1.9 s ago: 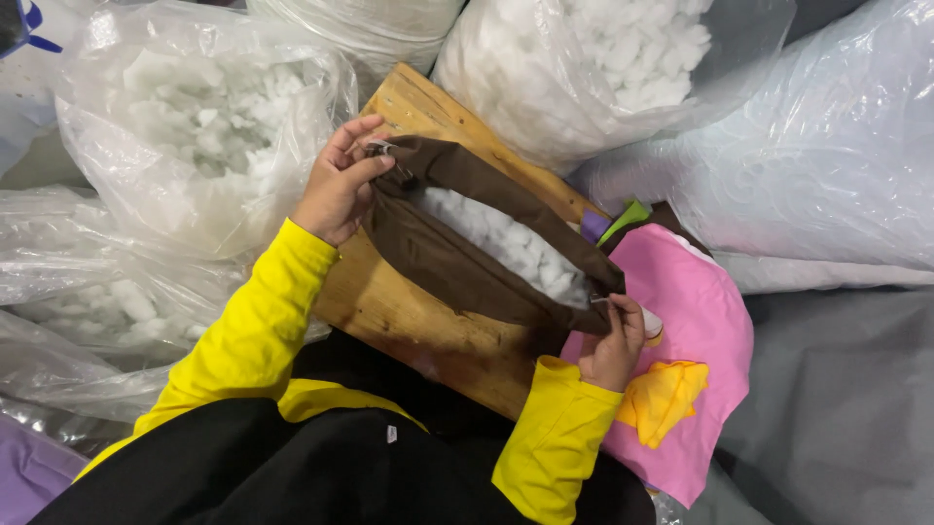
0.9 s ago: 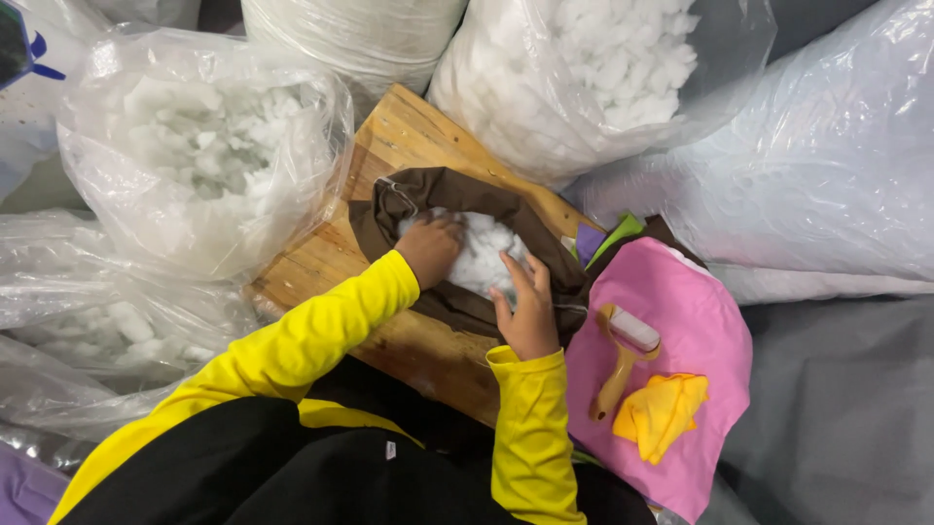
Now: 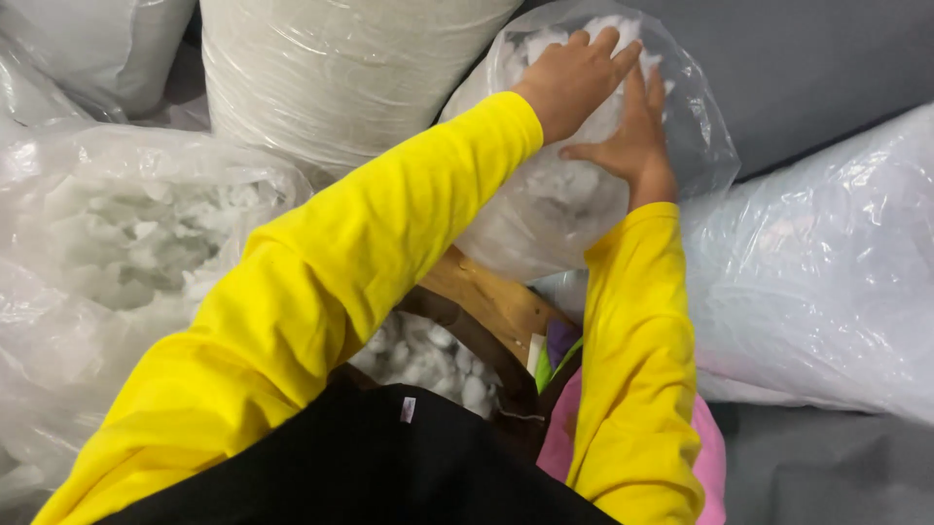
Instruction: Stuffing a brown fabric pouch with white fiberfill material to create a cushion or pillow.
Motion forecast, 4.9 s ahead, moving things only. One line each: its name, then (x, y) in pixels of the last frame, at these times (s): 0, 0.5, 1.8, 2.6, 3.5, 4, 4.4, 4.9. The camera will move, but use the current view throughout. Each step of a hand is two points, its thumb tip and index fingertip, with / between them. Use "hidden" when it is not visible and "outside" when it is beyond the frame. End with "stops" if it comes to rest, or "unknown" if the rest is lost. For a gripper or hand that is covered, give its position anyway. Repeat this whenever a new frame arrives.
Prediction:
brown fabric pouch: (438, 357) (438, 357) (409, 389) (400, 423) (400, 423) (400, 423) (392, 418) (401, 404)
handful of white fiberfill: (616, 58) (619, 102) (433, 380) (436, 426) hidden hidden hidden hidden
left hand: (587, 81)/(634, 35) (579, 169)/(645, 110) (415, 385)/(423, 346) (408, 424)/(450, 388) (387, 399)/(407, 385) (416, 470)/(457, 413) (379, 411)/(406, 393) (368, 398)/(385, 378)
right hand: (568, 160)/(632, 63) (597, 167)/(598, 135) (466, 404)/(460, 360) (435, 442)/(445, 419) (426, 427)/(424, 399) (437, 449)/(454, 415) (490, 444)/(483, 436) (418, 424)/(419, 406)

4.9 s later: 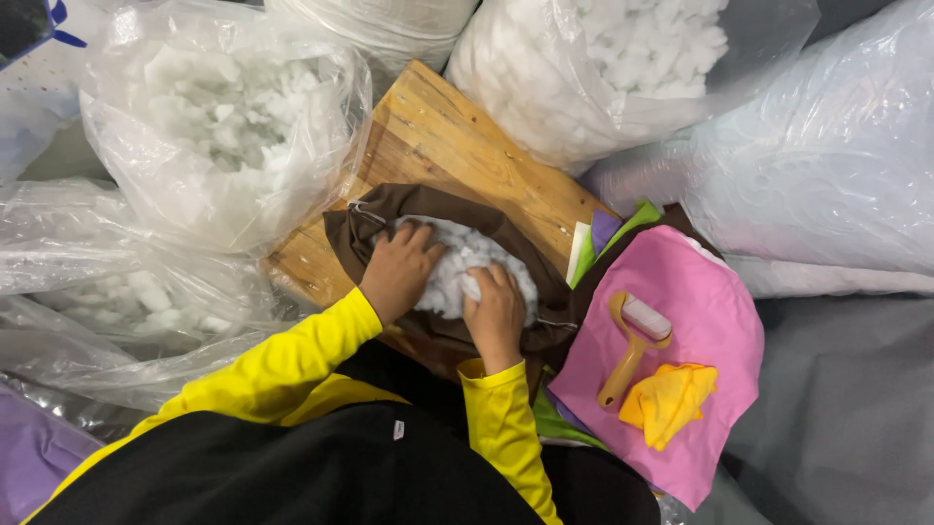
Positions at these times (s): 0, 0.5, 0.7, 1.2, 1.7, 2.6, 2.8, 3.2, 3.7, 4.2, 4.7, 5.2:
handful of white fiberfill: hidden hidden hidden hidden hidden hidden hidden outside outside (568, 187) (462, 249) (457, 252)
left hand: (421, 267)/(437, 250) (435, 319)/(485, 259) (436, 289)/(457, 250) (437, 290)/(454, 248) (448, 267)/(456, 242) (441, 281)/(457, 238) (569, 116)/(593, 73) outside (652, 36)/outside (596, 226)/(662, 146) (445, 265)/(477, 234) (452, 272)/(468, 236)
right hand: (468, 290)/(468, 273) (449, 312)/(451, 283) (464, 292)/(468, 281) (527, 294)/(539, 279) (514, 297)/(512, 291) (552, 213)/(553, 202) (636, 28)/outside (596, 35)/outside outside (563, 249)/(572, 238) (531, 304)/(541, 292) (499, 303)/(515, 266)

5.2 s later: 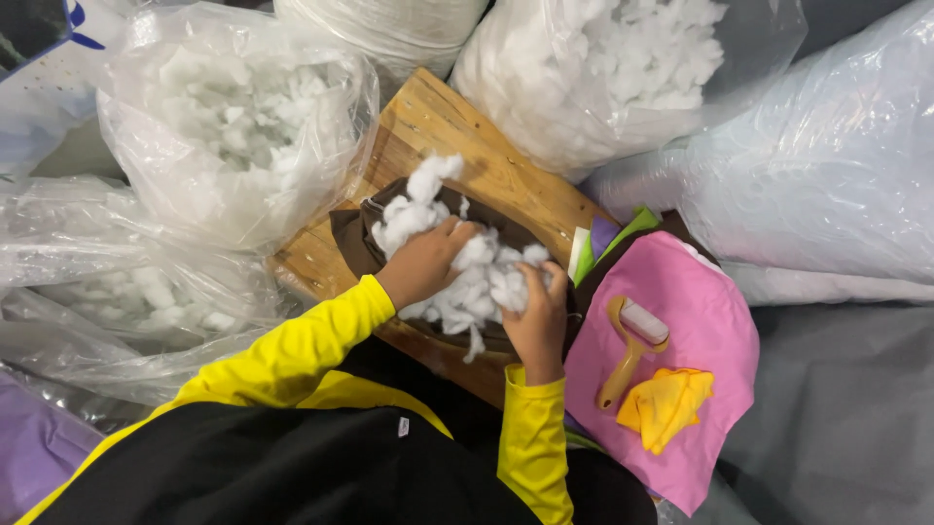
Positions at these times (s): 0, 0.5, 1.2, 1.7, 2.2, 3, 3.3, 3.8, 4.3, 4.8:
handful of white fiberfill: (460, 251) (458, 240) (491, 262) (487, 267) (498, 270) hidden hidden hidden hidden hidden
left hand: (455, 270)/(471, 235) (462, 281)/(495, 240) (504, 288)/(533, 206) (461, 271)/(483, 232) (460, 267)/(489, 214) (450, 334)/(522, 295) (497, 326)/(509, 294) (463, 306)/(502, 262) (437, 261)/(455, 246) (454, 277)/(460, 249)
right hand: (500, 301)/(517, 266) (481, 305)/(495, 267) (490, 303)/(495, 290) (484, 313)/(499, 254) (530, 290)/(527, 268) (512, 278)/(503, 270) (509, 296)/(528, 263) (490, 292)/(497, 269) (432, 295)/(443, 266) (462, 319)/(491, 290)

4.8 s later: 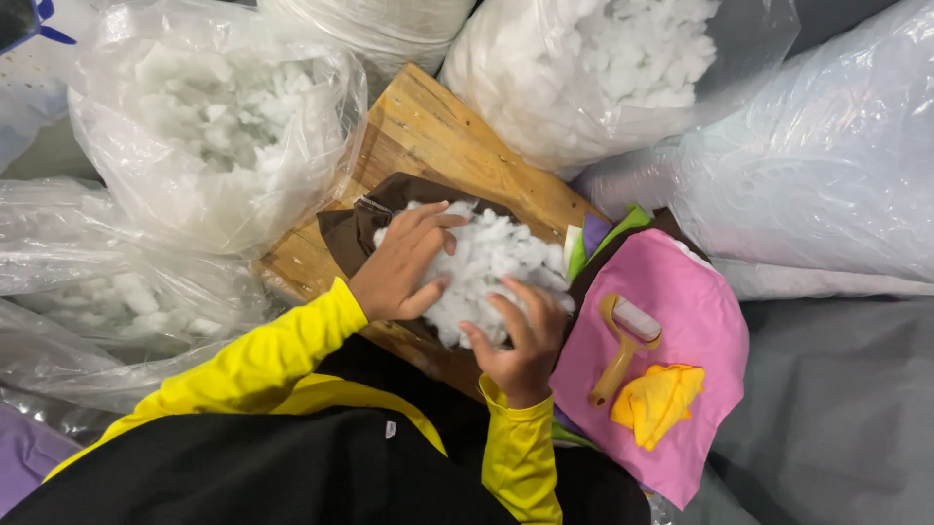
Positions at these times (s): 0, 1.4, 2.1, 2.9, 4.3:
brown fabric pouch: (445, 262) (447, 264) (441, 262) (458, 264) (480, 309)
left hand: (448, 281)/(453, 253) (416, 228)/(404, 192) (428, 243)/(434, 233) (390, 208)/(384, 180) (391, 243)/(405, 216)
right hand: (456, 323)/(485, 294) (499, 288)/(517, 275) (492, 272)/(487, 251) (582, 310)/(573, 298) (612, 344)/(593, 341)

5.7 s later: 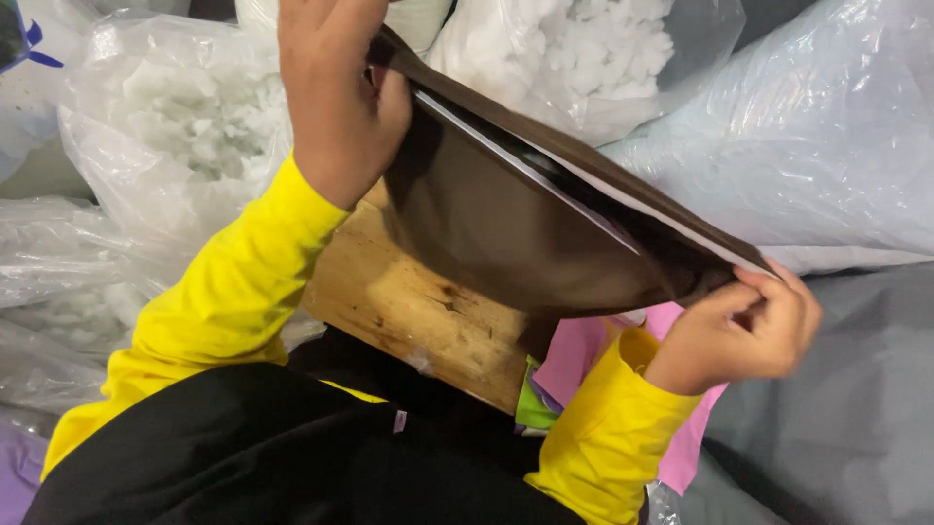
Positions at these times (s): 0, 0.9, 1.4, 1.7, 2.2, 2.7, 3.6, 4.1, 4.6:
brown fabric pouch: (533, 204) (450, 245) (466, 224) (466, 224) (466, 224) (466, 224) (466, 224) (466, 224) (486, 247)
left hand: (389, 69)/outside (442, 304)/(457, 288) (453, 322)/(472, 280) (456, 318)/(477, 276) (457, 319)/(470, 279) (452, 291)/(460, 274) (454, 294)/(471, 275) (459, 290)/(469, 280) (495, 187)/(474, 158)
right hand: (754, 292)/(739, 275) (504, 378)/(499, 356) (507, 221)/(523, 190) (524, 223)/(541, 198) (473, 203)/(499, 165) (423, 147)/(438, 110) (531, 213)/(542, 190) (541, 218)/(562, 194) (529, 220)/(566, 192)

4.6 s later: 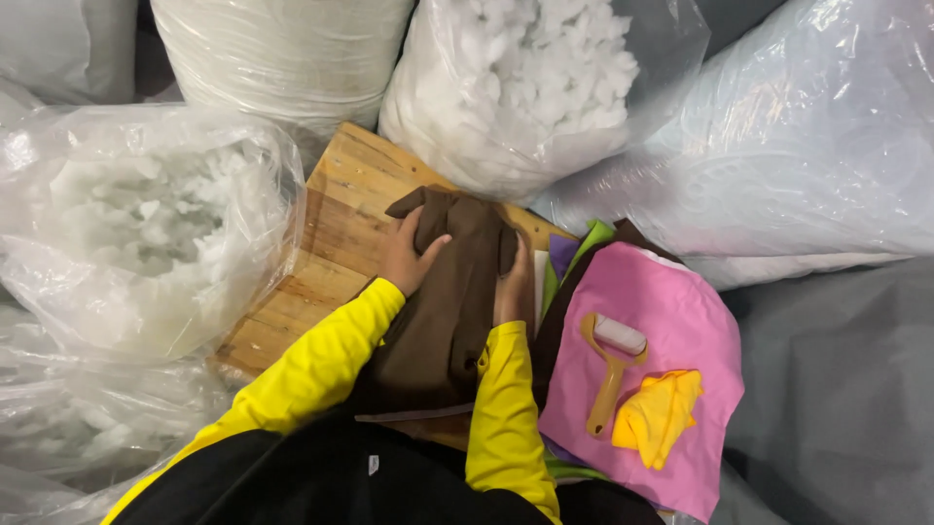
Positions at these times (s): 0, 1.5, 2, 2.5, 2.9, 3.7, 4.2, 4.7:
brown fabric pouch: (445, 303) (420, 308) (466, 338) (435, 307) (418, 332) (411, 313) stops
left hand: (448, 236)/(422, 208) (345, 265)/(303, 227) (443, 429)/(469, 401) (410, 359)/(414, 332) (434, 301)/(430, 244) (437, 270)/(440, 226) (402, 293)/(398, 247) (391, 342)/(391, 292)
right hand: (489, 263)/(523, 230) (537, 326)/(546, 310) (486, 367)/(582, 333) (413, 394)/(385, 366) (432, 283)/(452, 245) (447, 264)/(463, 234) (430, 298)/(443, 262) (455, 334)/(465, 301)

